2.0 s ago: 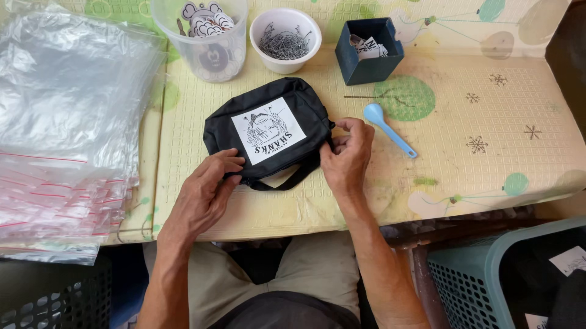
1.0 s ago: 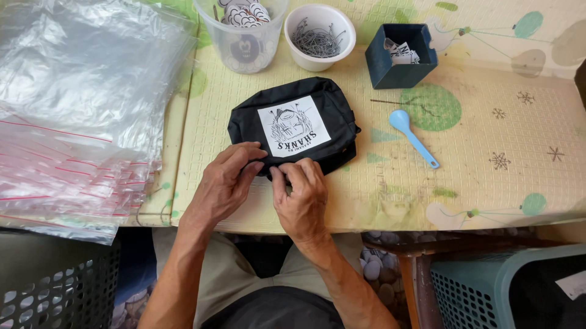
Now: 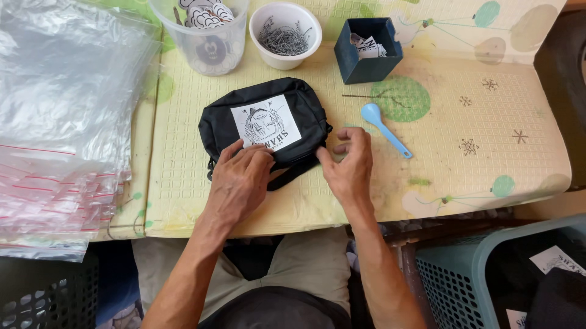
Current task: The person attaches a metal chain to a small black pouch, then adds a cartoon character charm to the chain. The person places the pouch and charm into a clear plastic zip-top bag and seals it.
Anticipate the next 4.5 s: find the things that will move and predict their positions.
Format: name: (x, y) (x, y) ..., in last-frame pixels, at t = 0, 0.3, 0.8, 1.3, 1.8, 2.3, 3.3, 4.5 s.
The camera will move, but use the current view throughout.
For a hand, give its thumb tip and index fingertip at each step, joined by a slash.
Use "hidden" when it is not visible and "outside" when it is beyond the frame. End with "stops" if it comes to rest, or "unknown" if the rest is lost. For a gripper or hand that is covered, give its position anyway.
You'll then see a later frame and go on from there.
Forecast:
left hand: (272, 164)/(270, 164) (274, 166)/(270, 167) (263, 156)/(267, 158) (263, 157)/(267, 160) (267, 161)/(270, 167) (268, 166)/(270, 172) (261, 162)/(266, 166) (262, 164)/(266, 168)
right hand: (322, 150)/(340, 136) (320, 141)/(325, 112) (316, 145)/(327, 115) (298, 150)/(328, 108) (316, 152)/(326, 106) (310, 149)/(324, 113) (271, 169)/(282, 169) (319, 149)/(324, 155)

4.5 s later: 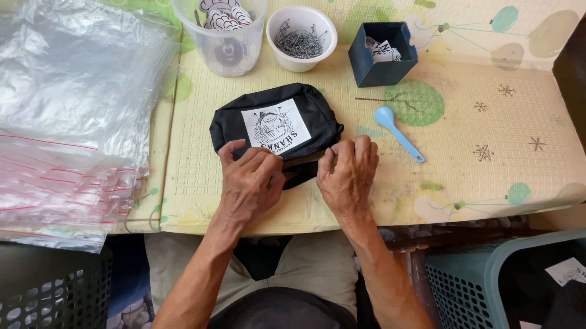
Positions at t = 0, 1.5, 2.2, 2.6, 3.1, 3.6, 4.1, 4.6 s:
left hand: (275, 164)/(279, 167) (302, 150)/(302, 150) (302, 150)/(302, 153) (300, 151)/(301, 153) (301, 150)/(300, 150) (301, 147)/(299, 146) (298, 151)/(304, 155) (303, 148)/(307, 147)
right hand: (331, 151)/(336, 157) (323, 148)/(336, 139) (325, 139)/(332, 129) (323, 142)/(331, 136) (329, 141)/(326, 138) (311, 150)/(319, 150) (327, 144)/(334, 151) (318, 147)/(323, 152)

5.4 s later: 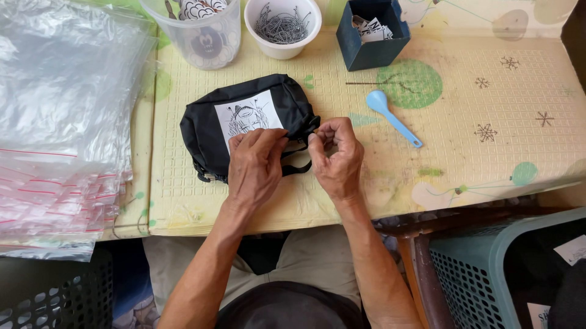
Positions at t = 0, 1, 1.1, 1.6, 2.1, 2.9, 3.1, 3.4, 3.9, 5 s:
black pouch with white label: (247, 124) (247, 122) (247, 122) (247, 122) (246, 122) (246, 122) (247, 122) (249, 122) (264, 127) (265, 131)
left hand: (284, 139)/(286, 137) (287, 142)/(289, 140) (285, 142)/(288, 139) (288, 144)/(291, 144) (288, 145)/(289, 145) (287, 141)/(288, 140) (287, 141)/(288, 139) (292, 144)/(292, 146) (300, 157)/(301, 165) (289, 160)/(279, 134)
right hand: (315, 134)/(322, 133) (312, 138)/(321, 129) (313, 139)/(329, 130) (323, 129)/(324, 133) (328, 125)/(329, 126) (304, 147)/(312, 139) (307, 143)/(313, 143) (314, 139)/(319, 142) (308, 129)/(301, 113) (288, 140)/(290, 112)

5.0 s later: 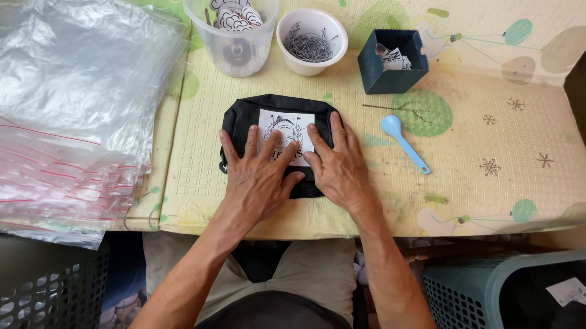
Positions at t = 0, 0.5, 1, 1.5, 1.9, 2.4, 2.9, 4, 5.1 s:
thin metal ball chain: hidden hidden hidden (311, 19) (334, 67) (293, 116) (286, 124) (278, 123) (289, 107)
left hand: (304, 172)/(297, 146) (320, 146)/(306, 124) (317, 144)/(303, 124) (321, 142)/(300, 124) (276, 87)/(276, 83) (293, 103)/(288, 87) (287, 100)/(279, 86) (278, 95)/(261, 88) (286, 100)/(278, 99)
right hand: (304, 152)/(308, 126) (347, 38)/(348, 36) (316, 31)/(321, 34) (325, 15)/(325, 21) (336, 50)/(336, 47) (297, 114)/(299, 114) (281, 124)/(284, 123) (282, 133)/(285, 124) (290, 105)/(288, 103)

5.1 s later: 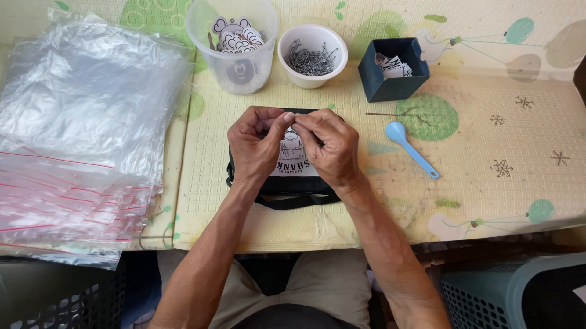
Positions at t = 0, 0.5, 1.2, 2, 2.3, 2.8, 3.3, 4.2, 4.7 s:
thin metal ball chain: (294, 122) (353, 145) (346, 185) (342, 187) (341, 194) (343, 187) (338, 181) (336, 186) (336, 186)
left hand: (291, 114)/(283, 114) (324, 155)/(325, 144) (328, 173)/(327, 168) (329, 184)/(337, 188) (326, 190)/(332, 187) (331, 185)/(335, 182) (327, 180)/(332, 179) stops
right hand: (295, 120)/(293, 118) (359, 144)/(356, 145) (352, 182)/(348, 184) (345, 189)/(343, 193) (346, 193)/(344, 197) (348, 188)/(345, 192) (346, 179)/(346, 183) (338, 179)/(337, 182) (337, 179)/(336, 181)

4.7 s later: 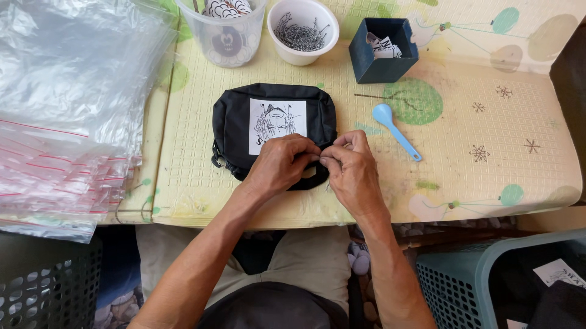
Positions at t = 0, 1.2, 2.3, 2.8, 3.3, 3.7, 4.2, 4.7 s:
left hand: (314, 156)/(319, 155) (313, 162)/(315, 164) (312, 163)/(315, 157) (316, 161)/(317, 157) (316, 162)/(316, 162) (310, 159)/(310, 161) (307, 154)/(307, 156) (306, 154)/(306, 155)

